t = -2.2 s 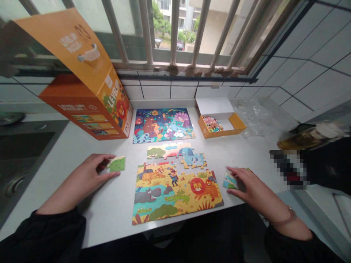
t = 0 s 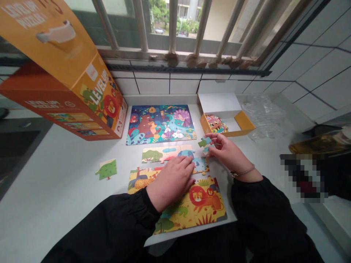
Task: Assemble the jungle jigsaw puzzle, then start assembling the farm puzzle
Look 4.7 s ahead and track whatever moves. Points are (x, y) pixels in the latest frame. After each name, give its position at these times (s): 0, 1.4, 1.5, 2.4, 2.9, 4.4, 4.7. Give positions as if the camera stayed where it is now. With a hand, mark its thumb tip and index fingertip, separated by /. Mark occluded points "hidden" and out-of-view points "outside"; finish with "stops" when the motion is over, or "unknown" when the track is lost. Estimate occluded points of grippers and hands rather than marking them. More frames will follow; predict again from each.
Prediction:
blue and green puzzle piece: (206, 144) (198, 148) stops
yellow and brown puzzle piece: hidden hidden hidden (256, 187) (222, 161) (212, 162) (209, 162)
left hand: (195, 180)/(195, 168) (195, 179)/(196, 168) (195, 180)/(196, 169) (193, 177)/(196, 169) (193, 177)/(196, 168) (191, 177)/(194, 169) (189, 175)/(191, 169)
right hand: (207, 148)/(205, 137) (200, 151)/(194, 148) (199, 151)/(193, 150) (258, 193)/(255, 180) (225, 164)/(224, 159) (213, 162)/(220, 163) (214, 159)/(217, 161)

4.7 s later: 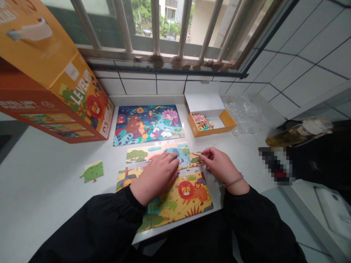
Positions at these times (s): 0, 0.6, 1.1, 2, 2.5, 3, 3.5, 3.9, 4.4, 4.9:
large puzzle section with lions and hippo: (166, 197) (166, 197) (166, 197) (166, 197) (171, 200) (170, 204) (173, 203) (172, 205) stops
left hand: (178, 171)/(179, 166) (103, 207)/(106, 202) (84, 224)/(83, 228) (104, 237)/(116, 222) (103, 240)/(118, 223) (105, 253)/(121, 235) (120, 257)/(128, 234) (107, 236)/(114, 218) (95, 181)/(86, 169) (82, 179)/(81, 168)
right hand: (201, 156)/(204, 157) (218, 170)/(219, 171) (221, 169)/(221, 170) (210, 184)/(211, 189) (210, 188)/(213, 193) (212, 199)/(213, 203) (216, 196)/(215, 198) (218, 191)/(217, 192) (216, 186)/(216, 193) (216, 186)/(216, 192)

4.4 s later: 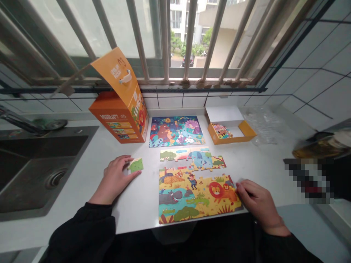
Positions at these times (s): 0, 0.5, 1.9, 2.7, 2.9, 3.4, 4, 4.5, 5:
left hand: (139, 170)/(133, 161) (136, 165)/(131, 159) (136, 162)/(133, 157) (136, 163)/(134, 158) (136, 163)/(134, 158) (136, 163)/(134, 158) (133, 165)/(132, 162) (128, 171)/(125, 176) (131, 164)/(132, 162)

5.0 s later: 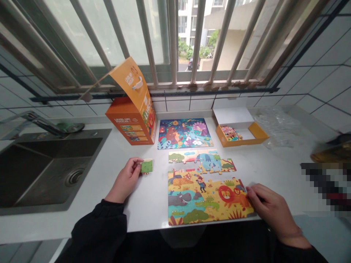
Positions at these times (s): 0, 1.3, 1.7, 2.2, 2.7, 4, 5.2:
green tree puzzle piece: (146, 167) (142, 160) (146, 159) (161, 164) (200, 201) (237, 169) (244, 166)
left hand: (142, 165)/(142, 163) (137, 157)/(129, 139) (143, 156)/(146, 143) (159, 163)/(162, 161) (188, 203)/(191, 197) (190, 228)/(198, 209) (189, 223)/(196, 207)

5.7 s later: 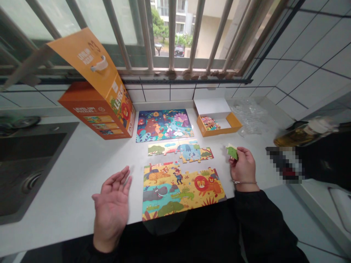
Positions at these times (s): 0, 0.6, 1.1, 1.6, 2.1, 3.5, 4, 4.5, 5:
large puzzle section with lions and hippo: (182, 189) (182, 189) (182, 189) (182, 189) (182, 189) (182, 180) stops
left hand: (93, 193)/(120, 177) (101, 185)/(123, 176) (114, 182)/(124, 179) (116, 182)/(126, 180) (137, 187)/(139, 184) (170, 202)/(176, 186) stops
right hand: (236, 150)/(239, 150) (235, 149)/(238, 150) (233, 149)/(236, 149) (233, 149)/(236, 149) (233, 151)/(235, 150) (202, 161)/(199, 154) stops

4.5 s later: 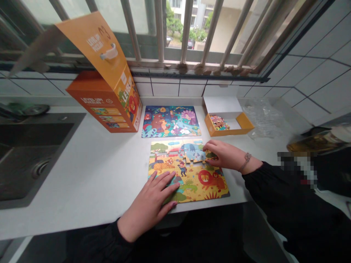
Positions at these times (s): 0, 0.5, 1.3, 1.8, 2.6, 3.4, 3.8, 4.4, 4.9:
left hand: (173, 201)/(181, 185) (174, 201)/(181, 185) (186, 183)/(189, 169) (189, 175)/(193, 164) (188, 175)/(192, 166) (187, 172)/(193, 165) (174, 163)/(178, 154) (169, 157)/(165, 142) (172, 161)/(174, 151)
right hand: (209, 160)/(204, 153) (209, 161)/(204, 155) (219, 155)/(215, 153) (220, 161)/(215, 162) (217, 163)/(216, 163) (236, 155)/(233, 149) (213, 163)/(208, 159) (195, 166)/(188, 163) (191, 167)/(187, 159)

